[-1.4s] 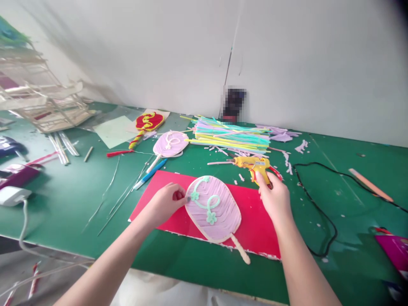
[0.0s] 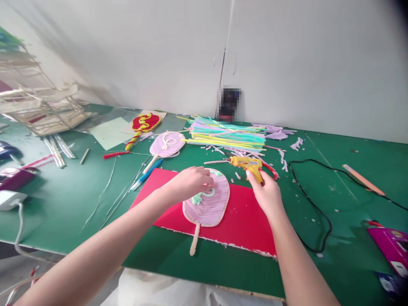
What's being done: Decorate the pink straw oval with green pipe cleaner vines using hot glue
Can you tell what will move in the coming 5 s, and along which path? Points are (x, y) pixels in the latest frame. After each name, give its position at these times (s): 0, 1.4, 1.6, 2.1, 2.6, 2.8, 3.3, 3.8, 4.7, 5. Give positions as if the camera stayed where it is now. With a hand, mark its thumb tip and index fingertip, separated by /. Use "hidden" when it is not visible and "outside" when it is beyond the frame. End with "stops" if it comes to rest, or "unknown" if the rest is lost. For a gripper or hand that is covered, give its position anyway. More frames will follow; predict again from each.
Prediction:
yellow hot glue gun: (249, 166) (242, 172) (241, 174) (239, 176) (239, 175) (239, 175) (240, 175) (241, 175) (246, 172) (248, 173)
left hand: (211, 189)/(212, 190) (205, 183)/(206, 185) (205, 182)/(206, 184) (204, 182)/(206, 184) (205, 182)/(206, 184) (205, 182)/(205, 184) (205, 182)/(205, 185) (205, 182)/(204, 186) (205, 183)/(203, 189) (205, 183)/(203, 189)
right hand: (248, 172)/(249, 177) (241, 184)/(244, 178) (242, 185)/(243, 177) (241, 186)/(241, 179) (243, 186)/(242, 179) (243, 186)/(243, 178) (245, 187)/(243, 179) (246, 187)/(244, 180) (244, 187)/(248, 184) (243, 182)/(251, 182)

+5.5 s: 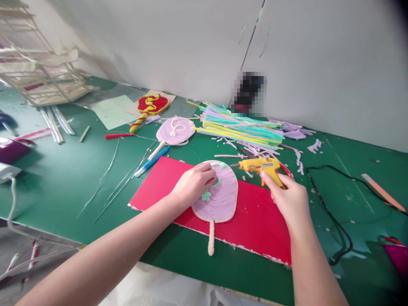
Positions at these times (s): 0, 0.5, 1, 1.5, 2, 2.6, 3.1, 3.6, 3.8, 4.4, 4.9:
yellow hot glue gun: (265, 167) (252, 173) stops
left hand: (215, 177)/(213, 184) (215, 177)/(213, 184) (212, 177)/(215, 179) (222, 168)/(226, 168) (202, 204)/(214, 187) (200, 205)/(214, 187) (200, 207)/(215, 187) unknown
right hand: (264, 175)/(265, 181) (251, 180)/(254, 183) (251, 180)/(254, 184) (250, 179)/(253, 180) (250, 180)/(253, 182) (250, 180)/(253, 180) stops

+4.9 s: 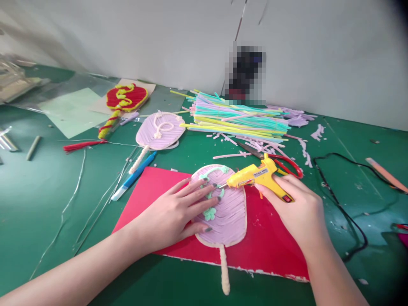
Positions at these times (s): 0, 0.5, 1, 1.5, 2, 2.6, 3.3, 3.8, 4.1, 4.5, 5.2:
yellow hot glue gun: (261, 174) (259, 174) (257, 174) (256, 175) (264, 173) (269, 171) stops
right hand: (262, 188)/(266, 183) (260, 187)/(264, 182) (257, 189)/(262, 183) (257, 188)/(262, 185) (265, 185)/(268, 181) (269, 183)/(273, 182) (267, 184)/(270, 181) (266, 183)/(270, 181) (266, 182)/(271, 183) (277, 179)/(280, 174) (236, 205)/(226, 198)

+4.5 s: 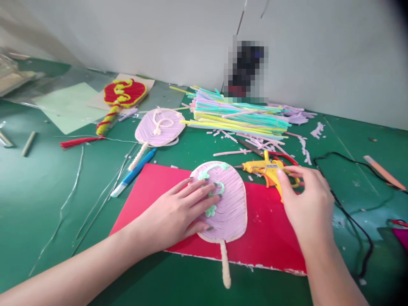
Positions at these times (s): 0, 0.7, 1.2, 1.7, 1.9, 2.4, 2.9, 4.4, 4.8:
yellow hot glue gun: (268, 169) (270, 170) (270, 170) (269, 169) (268, 169) (285, 175) (273, 199) (267, 198) (268, 198)
left hand: (209, 226)/(220, 199) (209, 224)/(222, 199) (209, 225)/(222, 198) (208, 224)/(221, 201) (208, 222)/(221, 202) (208, 215)/(218, 198) (214, 196)/(211, 197) (216, 197)/(214, 194) (215, 197)/(214, 194)
right hand: (277, 175)/(281, 171) (237, 201)/(226, 195) (235, 202)/(226, 196) (269, 177)/(283, 175) (262, 181)/(279, 178) (278, 193)/(291, 189) (266, 216)/(281, 210) (272, 217)/(278, 210) (272, 218)/(277, 210)

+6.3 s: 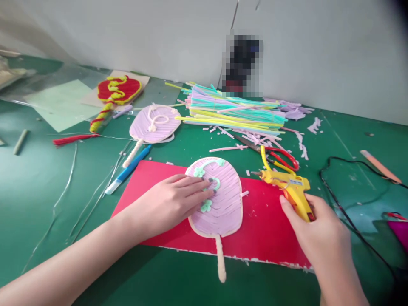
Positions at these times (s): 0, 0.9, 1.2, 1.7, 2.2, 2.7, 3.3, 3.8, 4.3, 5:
yellow hot glue gun: (291, 184) (260, 182) (261, 181) (274, 179) (265, 179) (275, 178) (277, 178) (275, 178) (276, 179) (258, 170)
right hand: (282, 199)/(296, 198) (262, 197)/(268, 190) (263, 197)/(271, 189) (274, 194)/(280, 191) (266, 195)/(274, 188) (274, 194)/(280, 190) (276, 191)/(282, 191) (275, 191)/(279, 191) (275, 191)/(278, 194) (257, 180)/(264, 180)

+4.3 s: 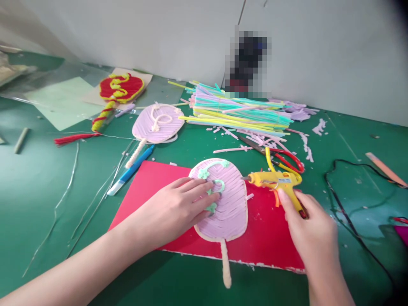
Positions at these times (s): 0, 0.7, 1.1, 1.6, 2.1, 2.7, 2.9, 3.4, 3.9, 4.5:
pink oval fan with green pipe cleaner vine: (219, 201) (218, 200) (219, 200) (219, 200) (219, 200) (219, 201) (217, 197) (224, 196) (239, 202) (229, 203)
yellow hot glue gun: (281, 181) (264, 172) (266, 172) (266, 172) (269, 181) (260, 208) (237, 225) (232, 233) (267, 205) (254, 156)
left hand: (210, 210)/(221, 198) (208, 210)/(219, 198) (207, 211)/(219, 199) (208, 207)/(218, 194) (206, 203)/(213, 187) (197, 194)/(213, 188) (190, 188)/(212, 186) (199, 191)/(214, 186) (214, 210)/(225, 203) (208, 226)/(224, 216)
right hand: (280, 194)/(283, 196) (263, 183)/(269, 182) (266, 182)/(272, 183) (267, 182)/(272, 183) (259, 197)/(276, 190) (250, 222)/(257, 218) (226, 240)/(245, 227) (260, 256)/(249, 238) (292, 219)/(274, 195) (255, 166)/(248, 158)

